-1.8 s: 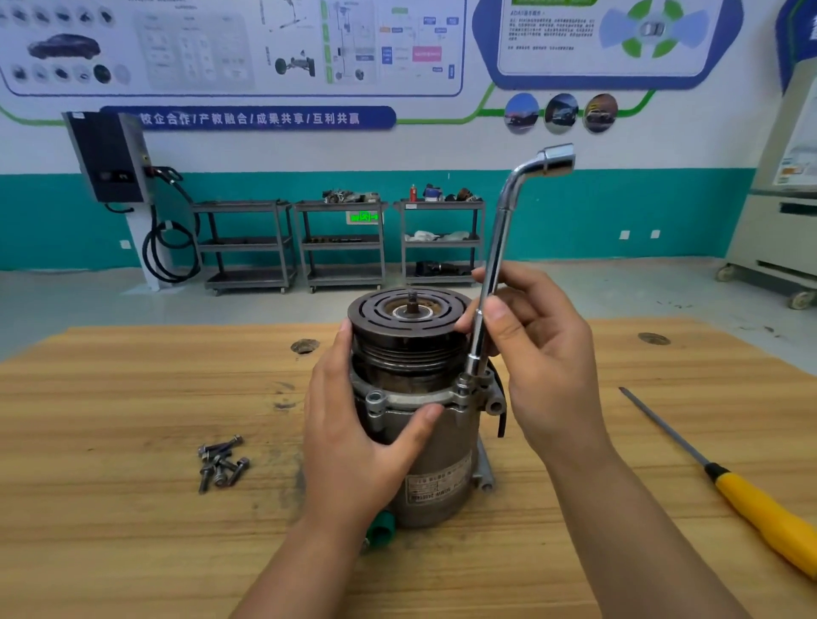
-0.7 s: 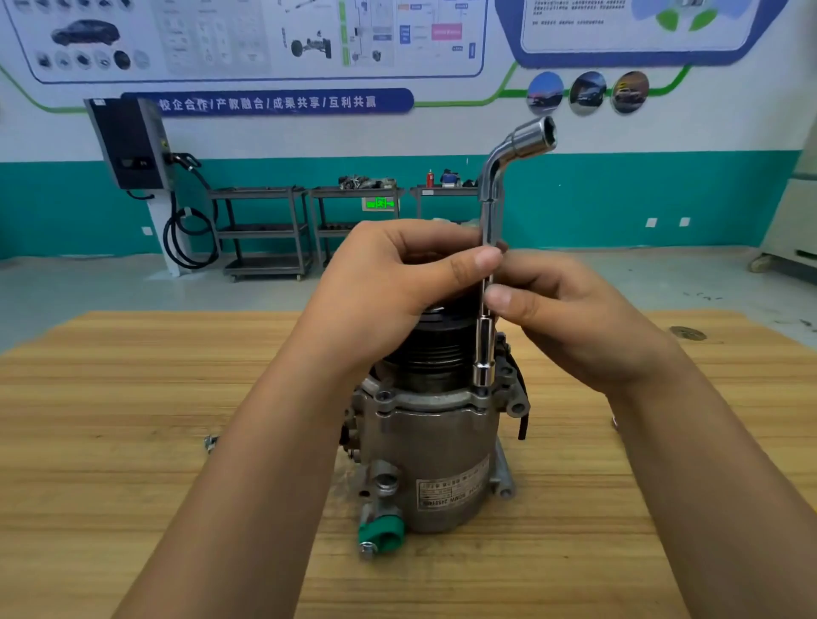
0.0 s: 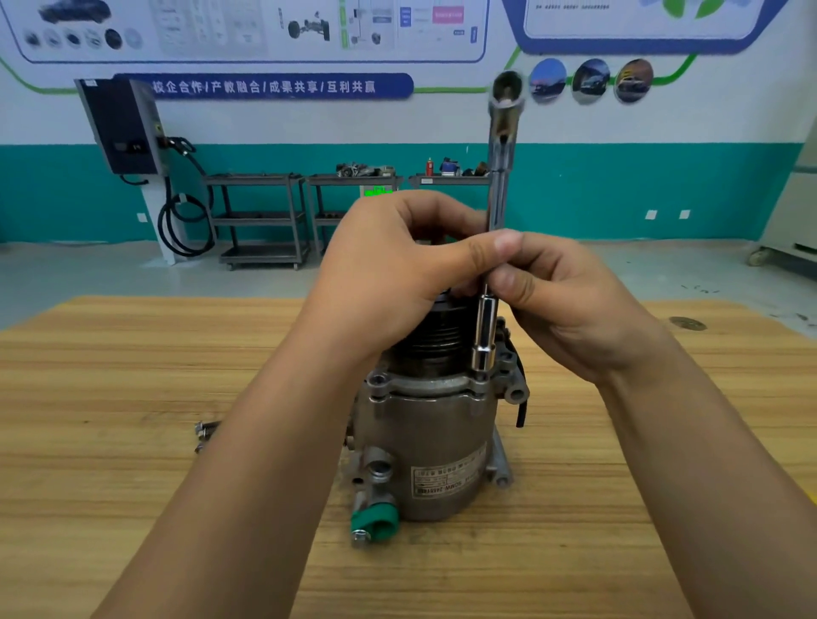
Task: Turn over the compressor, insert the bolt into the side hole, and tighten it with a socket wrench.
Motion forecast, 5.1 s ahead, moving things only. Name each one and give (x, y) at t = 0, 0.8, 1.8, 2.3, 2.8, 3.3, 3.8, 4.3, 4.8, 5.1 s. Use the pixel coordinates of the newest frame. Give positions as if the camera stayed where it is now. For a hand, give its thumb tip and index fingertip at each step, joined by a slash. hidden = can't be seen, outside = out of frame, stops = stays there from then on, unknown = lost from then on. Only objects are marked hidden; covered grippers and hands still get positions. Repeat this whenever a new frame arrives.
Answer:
left hand: (517, 239)/(496, 240) (546, 230)/(521, 230) (532, 229)/(503, 246) (507, 217)/(520, 235) (539, 232)/(505, 248) (511, 221)/(504, 251) (536, 234)/(510, 250) (513, 230)/(498, 254) (524, 228)/(493, 250) (507, 221)/(497, 248)
right hand: (491, 267)/(455, 280) (490, 275)/(456, 265) (488, 272)/(441, 252) (489, 263)/(444, 271) (482, 288)/(436, 260) (485, 265)/(444, 276) (476, 300)/(438, 280) (487, 263)/(440, 272) (488, 286)/(464, 299) (486, 267)/(440, 263)

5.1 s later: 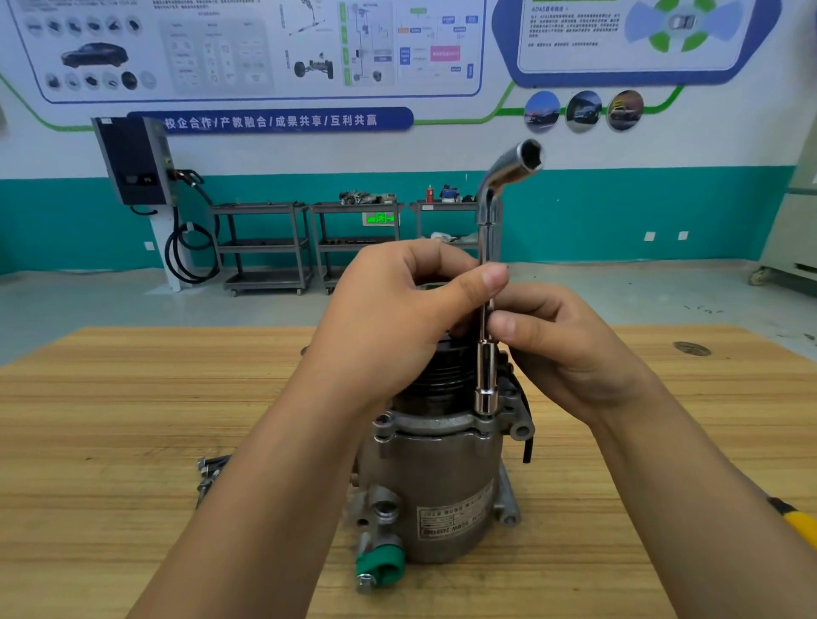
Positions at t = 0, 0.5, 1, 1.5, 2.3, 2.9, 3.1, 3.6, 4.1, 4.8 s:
left hand: (507, 265)/(498, 289) (520, 270)/(495, 286) (500, 265)/(507, 287) (525, 261)/(499, 285) (499, 266)/(494, 298) (525, 274)/(494, 295) (512, 274)/(494, 297) (529, 275)/(498, 290) (509, 274)/(496, 319) (511, 274)/(507, 298)
right hand: (488, 310)/(443, 304) (488, 314)/(455, 315) (490, 306)/(445, 310) (490, 316)/(464, 324) (488, 300)/(456, 322) (485, 324)/(441, 305) (477, 320)/(436, 306) (487, 338)/(448, 319) (490, 314)/(456, 320) (489, 307)/(441, 307)

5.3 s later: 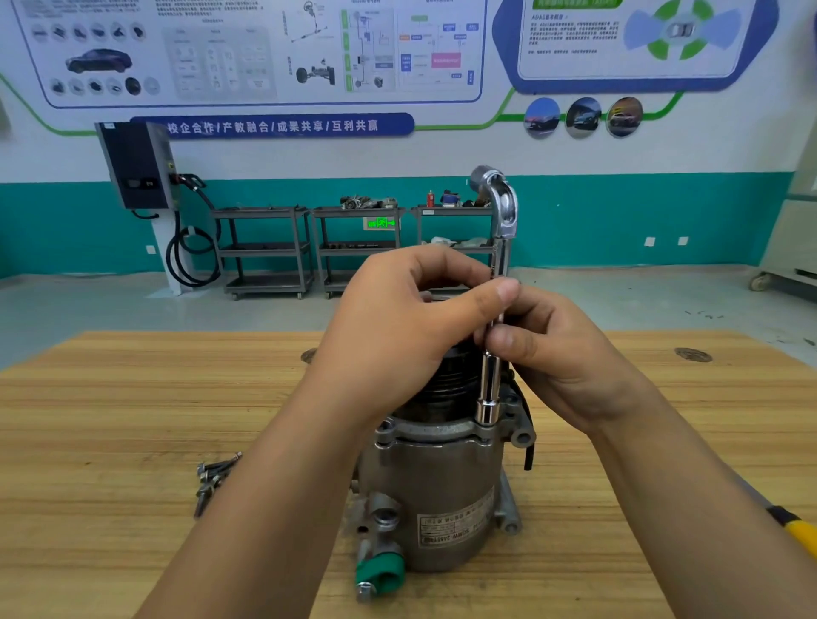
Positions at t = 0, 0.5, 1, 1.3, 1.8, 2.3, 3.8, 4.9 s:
left hand: (520, 281)/(506, 286) (508, 276)/(508, 309) (528, 287)/(505, 299) (506, 280)/(499, 304) (537, 276)/(500, 292) (508, 271)/(504, 305) (521, 278)/(507, 299) (512, 279)/(501, 306)
right hand: (495, 332)/(467, 328) (493, 321)/(452, 324) (496, 323)/(459, 319) (487, 317)/(447, 325) (493, 336)/(449, 313) (492, 318)/(460, 332) (493, 332)/(457, 331) (491, 324)/(454, 335)

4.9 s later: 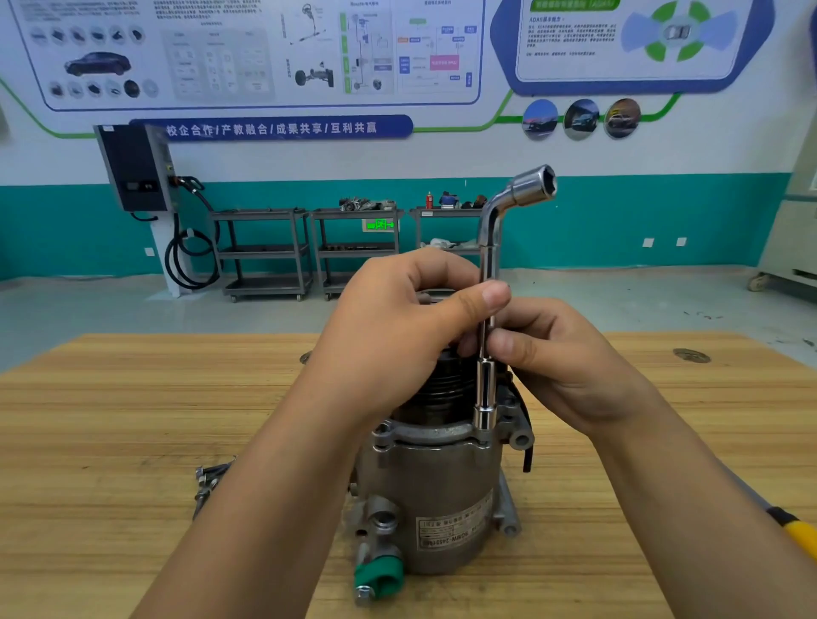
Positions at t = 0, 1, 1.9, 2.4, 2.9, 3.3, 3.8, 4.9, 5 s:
chrome L-shaped socket wrench: (488, 299) (504, 193) (495, 316) (492, 306) (486, 301) (555, 272) (541, 332) (568, 373) (569, 373)
grey metal compressor with pulley: (433, 449) (433, 449) (433, 449) (433, 449) (433, 449) (433, 449) (434, 444) (449, 434) (450, 435)
small steel bolt: hidden hidden hidden hidden hidden (489, 422) (483, 423) (441, 418) (442, 419)
left hand: (509, 283)/(498, 310) (547, 107)/(522, 212) (455, 136)/(522, 218) (446, 146)/(499, 234) (483, 188)/(514, 226) (452, 454)/(347, 341) (446, 507)/(367, 341) (381, 421)/(368, 379) (378, 418)/(367, 374)
right hand: (488, 327)/(451, 338) (457, 353)/(446, 334) (486, 335)/(436, 338) (499, 355)/(445, 316) (460, 360)/(448, 357) (519, 278)/(519, 292) (507, 319)/(499, 336) (505, 361)/(523, 391) (506, 361)/(523, 391)

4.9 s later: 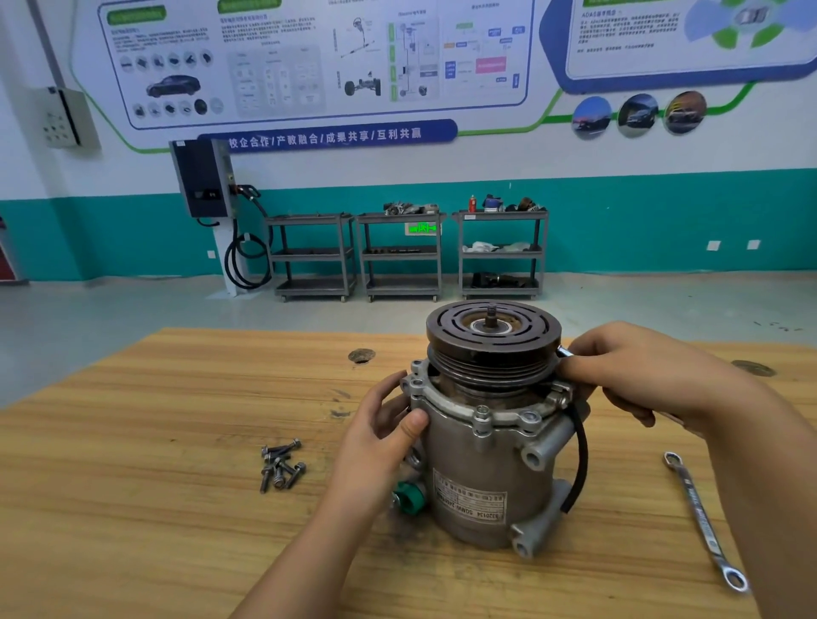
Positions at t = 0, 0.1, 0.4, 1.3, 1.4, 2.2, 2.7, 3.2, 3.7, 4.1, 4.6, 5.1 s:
chrome L-shaped socket wrench: (606, 376) (607, 376) (607, 377) (601, 379) (599, 380) hidden hidden hidden (633, 311) (563, 291) (556, 291) (551, 297)
grey metal compressor with pulley: (489, 428) (490, 428) (490, 427) (491, 427) (491, 427) (496, 426) (499, 426) (506, 423) (498, 424) stops
small steel bolt: hidden hidden hidden hidden hidden (513, 397) (525, 402) (539, 408) (533, 416) stops
left hand: (426, 412)/(414, 374) (424, 409)/(413, 370) (321, 424)/(320, 431) (382, 397)/(377, 394) (394, 382)/(388, 373) (516, 400)/(511, 413) (530, 402)/(527, 393) (530, 401)/(525, 390) (525, 432)/(528, 389) (516, 425)/(516, 384) (509, 422)/(512, 392) (519, 420)/(522, 399)
right hand: (544, 363)/(561, 392) (545, 362)/(561, 392) (543, 364)/(562, 389) (540, 363)/(561, 386) (541, 363)/(561, 385) (540, 359)/(564, 383) (538, 358)/(562, 382) (542, 356)/(559, 381) (606, 263)/(589, 278) (571, 249)/(544, 253) (562, 243)/(532, 247) (545, 283)/(523, 264)

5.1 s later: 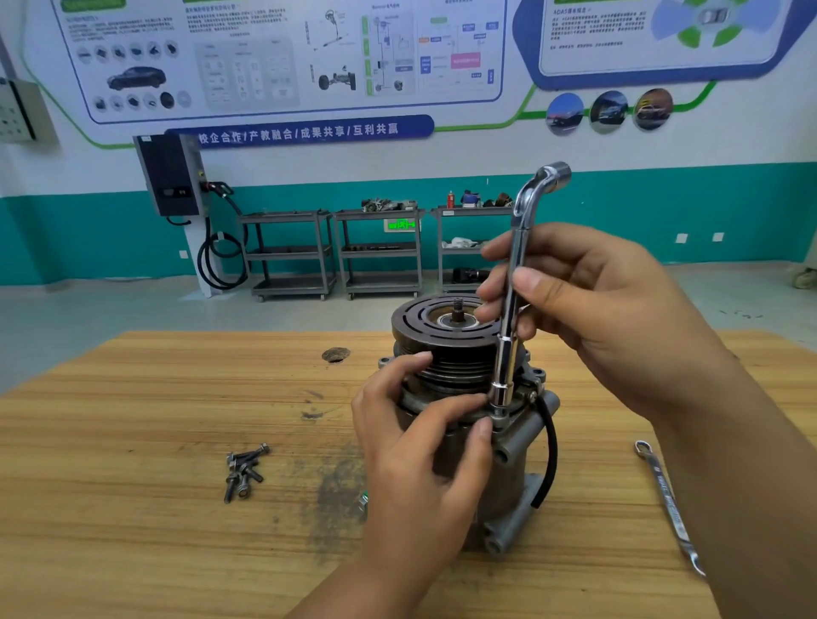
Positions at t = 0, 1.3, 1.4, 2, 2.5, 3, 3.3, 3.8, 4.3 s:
left hand: (485, 417)/(488, 395) (517, 255)/(527, 253) (518, 256)/(527, 249) (523, 264)/(518, 268) (524, 273)/(521, 263) (525, 269)/(522, 266) (509, 262)/(535, 251) (529, 274)/(518, 264) (521, 265)/(539, 268)
right hand: (508, 274)/(483, 255) (497, 302)/(494, 270) (491, 307)/(495, 275) (508, 295)/(467, 300) (496, 326)/(478, 301) (496, 308)/(461, 296) (505, 313)/(473, 299) (480, 332)/(465, 299) (508, 293)/(463, 301)

